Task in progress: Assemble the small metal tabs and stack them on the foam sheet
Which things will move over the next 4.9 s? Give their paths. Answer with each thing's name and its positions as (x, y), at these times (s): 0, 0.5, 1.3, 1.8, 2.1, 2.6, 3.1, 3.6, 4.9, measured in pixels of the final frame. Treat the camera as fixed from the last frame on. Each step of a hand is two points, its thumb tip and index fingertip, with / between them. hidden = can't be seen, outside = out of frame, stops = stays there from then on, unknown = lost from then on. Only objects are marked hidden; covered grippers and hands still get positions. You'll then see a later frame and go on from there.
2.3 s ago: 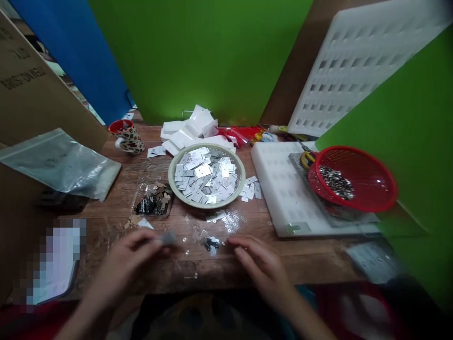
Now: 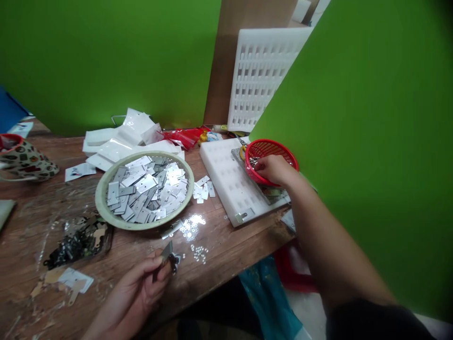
rectangular silver metal tab: (167, 251) (159, 251) (162, 271) (176, 270) (174, 262) (173, 248) (167, 245) (166, 241) (172, 247)
left hand: (167, 259)/(157, 269) (160, 260)/(154, 266) (170, 270)/(162, 290) (173, 273)/(173, 277) (173, 260)/(166, 272) (173, 247)/(174, 258) (170, 247)/(172, 253) (167, 245)/(171, 247) (172, 248)/(175, 253)
right hand: (258, 171)/(254, 170) (265, 156)/(264, 153) (167, 267)/(169, 261) (181, 264)/(178, 263) (191, 248)/(188, 249) (170, 260)/(181, 262) (165, 253)/(176, 256) (180, 246)/(189, 250) (184, 268)/(184, 271)

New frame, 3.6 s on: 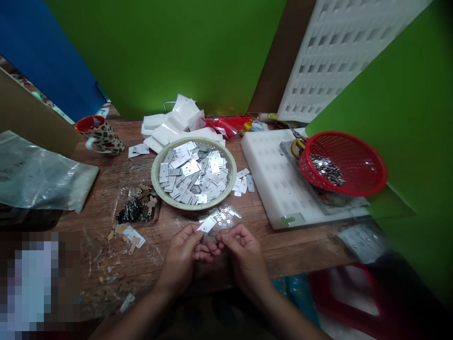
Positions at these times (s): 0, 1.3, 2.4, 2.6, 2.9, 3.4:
rectangular silver metal tab: (207, 225) (213, 232) (215, 237) (214, 236) (214, 233) (216, 232)
left hand: (207, 229)/(210, 232) (212, 233)/(214, 239) (218, 236)/(215, 239) (218, 235)/(214, 240) (217, 236)/(216, 241) (220, 238)/(217, 246)
right hand: (221, 234)/(228, 240) (225, 256)/(225, 259) (234, 235)/(237, 230) (227, 238)/(229, 233) (223, 238)/(230, 241) (223, 236)/(234, 244)

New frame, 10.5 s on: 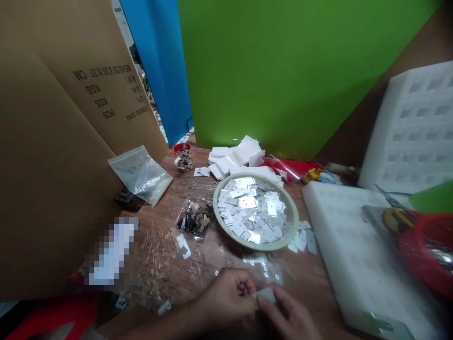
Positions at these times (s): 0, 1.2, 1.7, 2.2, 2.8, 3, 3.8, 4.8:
rectangular silver metal tab: (265, 297) (266, 296) (284, 313) (286, 312) (281, 308) (281, 308) (285, 311) outside
small dark metal clip: hidden (261, 300) (277, 317) (282, 313) (276, 308) (276, 308) (279, 314) (270, 306)
left hand: (263, 303)/(255, 297) (262, 296)/(257, 301) (279, 294)/(279, 317) (288, 320)/(277, 318) (280, 311)/(271, 311) (278, 310)/(269, 311) (284, 313)/(271, 313) unknown

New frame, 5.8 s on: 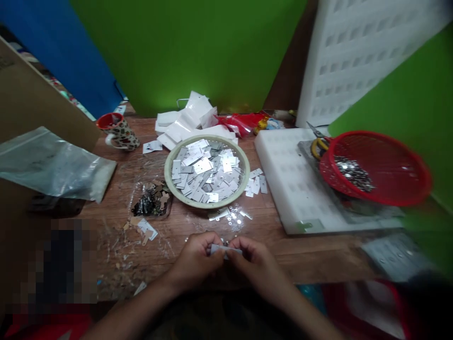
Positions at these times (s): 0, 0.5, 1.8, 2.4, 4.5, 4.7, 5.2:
rectangular silver metal tab: (225, 251) (220, 253) (219, 242) (218, 245) (339, 223) (340, 223) (338, 227)
left hand: (228, 250)/(220, 255) (219, 258)/(218, 262) (222, 244)/(218, 253) (231, 250)/(223, 254) (295, 248)/(286, 251) (289, 247)/(282, 251) (257, 239)/(256, 246)
right hand: (226, 248)/(229, 258) (221, 252)/(223, 262) (232, 244)/(226, 235) (230, 248)/(228, 250) (351, 225)/(356, 233) (353, 224)/(364, 233) (388, 241)/(400, 246)

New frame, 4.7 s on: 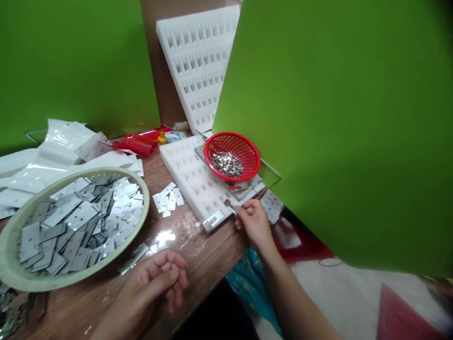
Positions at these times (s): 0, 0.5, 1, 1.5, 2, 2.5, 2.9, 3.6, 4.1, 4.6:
rectangular silver metal tab: hidden hidden hidden hidden (94, 319) (115, 302) (115, 300) (113, 300) (105, 303) (106, 299)
left hand: (183, 266)/(186, 269) (153, 278)/(159, 284) (119, 300)/(124, 304) (101, 311)/(110, 315) (109, 304)/(121, 291) (118, 312)/(129, 288) (105, 300)/(131, 283) (121, 304)/(125, 299) (101, 317)/(105, 309) (108, 305)/(113, 305)
right hand: (236, 205)/(245, 207) (251, 209)/(258, 208) (110, 241)/(106, 244) (61, 249)/(74, 235) (123, 337)/outside (160, 279)/(157, 285) (154, 274)/(154, 280) (110, 296)/(118, 303) (101, 311)/(106, 304) (154, 266)/(151, 260)

